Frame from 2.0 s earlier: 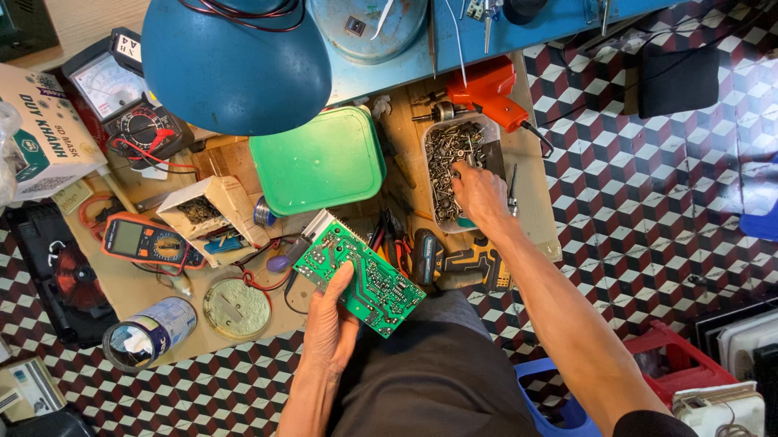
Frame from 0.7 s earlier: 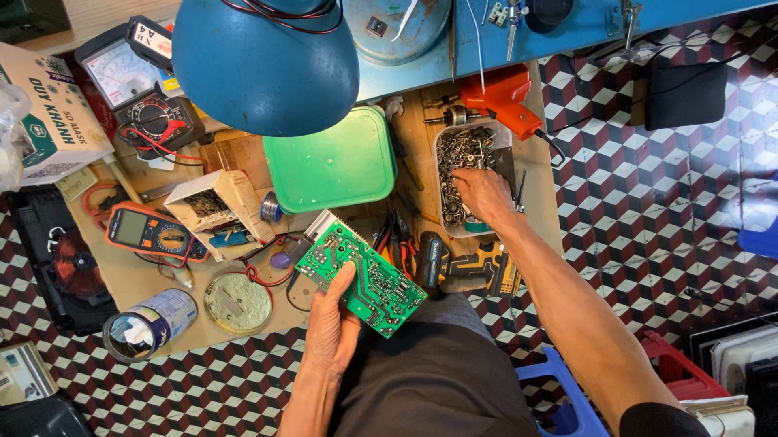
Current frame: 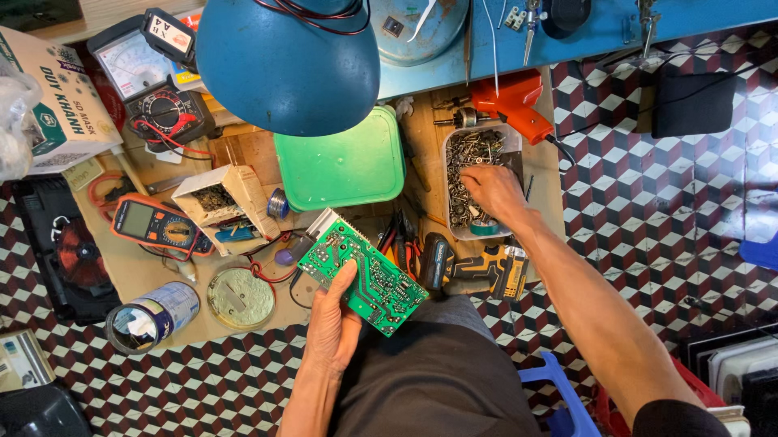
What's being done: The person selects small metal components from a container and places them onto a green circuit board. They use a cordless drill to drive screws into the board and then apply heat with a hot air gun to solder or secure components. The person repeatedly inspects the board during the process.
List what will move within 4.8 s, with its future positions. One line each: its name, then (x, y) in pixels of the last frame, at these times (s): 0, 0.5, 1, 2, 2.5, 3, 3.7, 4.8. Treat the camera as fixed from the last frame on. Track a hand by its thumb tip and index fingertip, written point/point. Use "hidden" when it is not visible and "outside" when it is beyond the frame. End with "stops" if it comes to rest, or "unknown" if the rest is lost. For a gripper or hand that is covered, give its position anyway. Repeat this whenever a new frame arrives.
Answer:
right hand: (463, 176)/(460, 170) (467, 183)/(463, 167) (470, 203)/(464, 192) (477, 194)/(463, 175) (473, 191)/(458, 157) (467, 200)/(458, 177) (465, 201)/(458, 189) (473, 177)/(466, 161)

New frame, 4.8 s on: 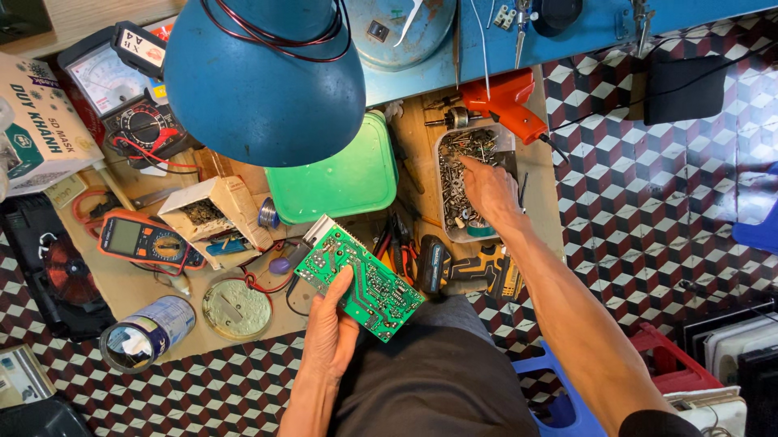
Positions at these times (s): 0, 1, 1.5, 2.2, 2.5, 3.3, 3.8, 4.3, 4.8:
green circuit board: (359, 279) (359, 281) (353, 277) (363, 280) (370, 280) stops
left hand: (344, 273)/(347, 263) (344, 276)/(349, 266) (333, 275)/(337, 260) (345, 276)/(351, 265) (352, 275)/(357, 264) (359, 272)/(368, 260) (358, 271)/(367, 261) (356, 271)/(365, 261) (353, 274)/(362, 265)
right hand: (470, 174)/(462, 158) (455, 159)/(456, 150) (480, 162)/(473, 162) (476, 189)/(474, 188) (463, 193)/(454, 171) (457, 188)/(459, 154) (455, 191)/(454, 158) (450, 200)/(445, 168) (452, 195)/(463, 161)

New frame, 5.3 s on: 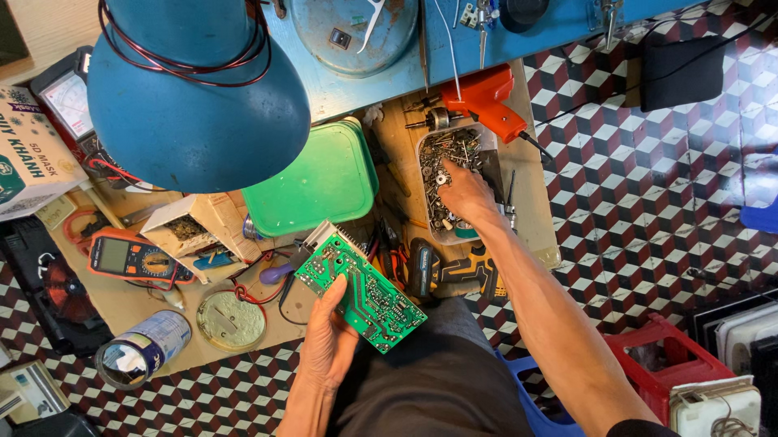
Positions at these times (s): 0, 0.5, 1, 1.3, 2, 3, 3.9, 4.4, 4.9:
green circuit board: (360, 289) (361, 288) (354, 267) (354, 270) (353, 274) (349, 271) (340, 267) (339, 265) (335, 262)
left hand: (338, 281)/(349, 272) (338, 281)/(350, 272) (341, 271)/(349, 252) (340, 272)/(345, 249) (339, 274)/(347, 254) (332, 269)/(342, 258) (322, 263)/(333, 251) (320, 262)/(329, 248) (317, 259)/(329, 247)
right hand: (444, 191)/(446, 154) (457, 182)/(456, 170) (456, 193)/(454, 183) (431, 213)/(429, 204) (437, 226)/(430, 215) (473, 165)/(476, 155) (470, 154)/(471, 151) (469, 153)/(473, 151) (478, 159)/(482, 156)

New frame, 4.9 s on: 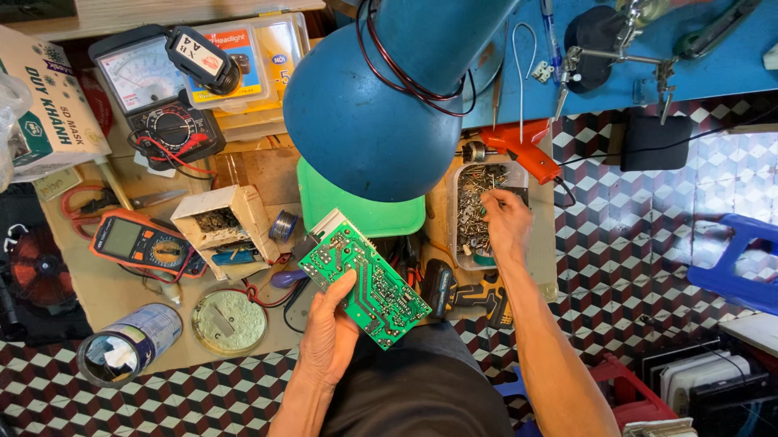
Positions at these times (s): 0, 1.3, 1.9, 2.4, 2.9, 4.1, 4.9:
green circuit board: (363, 280) (375, 263) (379, 257) (383, 251) (382, 227) (399, 224) (383, 226)
small metal pin: (484, 197) (398, 231) (403, 229) (429, 229) hidden hidden (403, 207)
left hand: (347, 276)/(356, 264) (374, 256)/(375, 232) (378, 251)/(372, 224) (302, 248)/(363, 214) (286, 239)/(340, 210) (343, 241)/(388, 165) (351, 254)/(351, 175)
right hand: (486, 195)/(487, 193) (418, 231)/(412, 226) (424, 232)/(418, 224) (447, 229)/(445, 223) (426, 160)/(429, 157) (451, 167)/(451, 162) (414, 205)/(411, 199)

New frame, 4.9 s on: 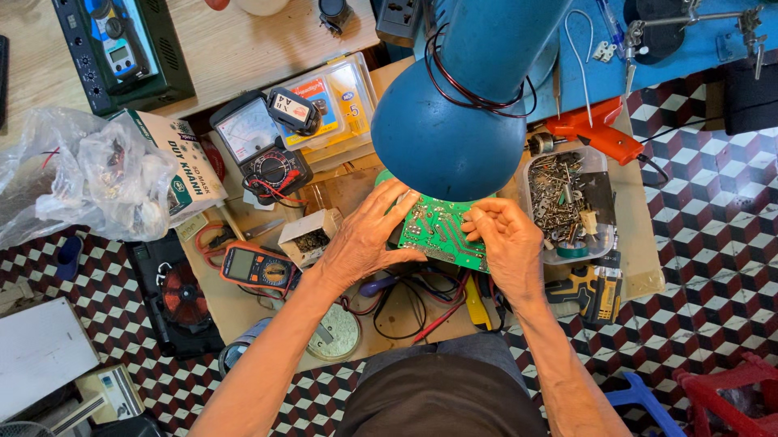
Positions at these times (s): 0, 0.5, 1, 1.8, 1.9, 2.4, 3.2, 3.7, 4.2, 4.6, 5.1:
right hand: (476, 212)/(473, 207) (476, 212)/(474, 209) (469, 201)/(466, 189) (460, 206)/(459, 199) (459, 207)/(458, 199) (457, 209)/(459, 204) (452, 212)/(456, 209) (453, 218)/(454, 204) (451, 212)/(453, 208) (452, 210)/(454, 207) (450, 226)/(460, 194)

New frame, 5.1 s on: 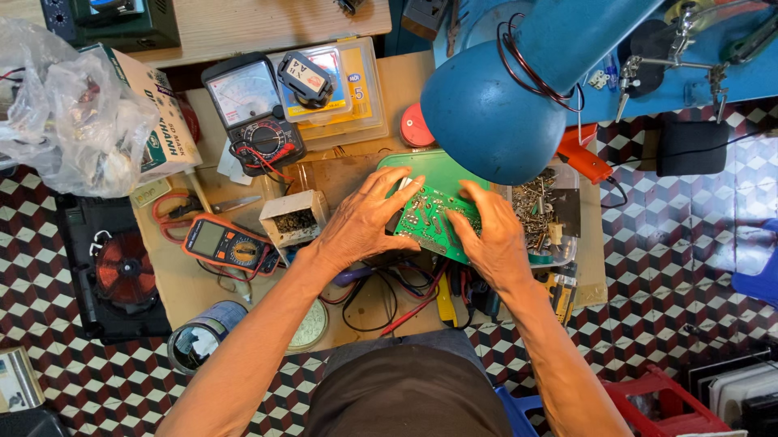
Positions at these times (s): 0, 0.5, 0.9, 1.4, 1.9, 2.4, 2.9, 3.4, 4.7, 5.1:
green circuit board: (442, 222) (444, 232) (432, 265) (426, 290) (429, 296) (426, 292) (426, 294) (432, 295) (439, 231) (440, 231)
small metal pin: hidden hidden hidden (458, 295) (455, 288) (450, 285) hidden hidden (468, 202) (464, 202)
left hand: (415, 251)/(421, 179) (418, 250)/(384, 178) (442, 272)/(444, 251) (442, 298)/(440, 278) (442, 303)/(442, 286) (439, 300)/(439, 284) (440, 302)/(440, 288) (445, 305)/(445, 287) (433, 217)/(434, 202) (433, 216)/(439, 202)
right hand: (450, 218)/(465, 186) (449, 268)/(477, 204) (430, 306)/(472, 263) (460, 307)/(467, 290) (461, 298)/(465, 286) (455, 294)/(459, 283) (454, 294)/(459, 287) (468, 286)/(469, 284) (478, 201)/(481, 193) (473, 205)/(470, 194)

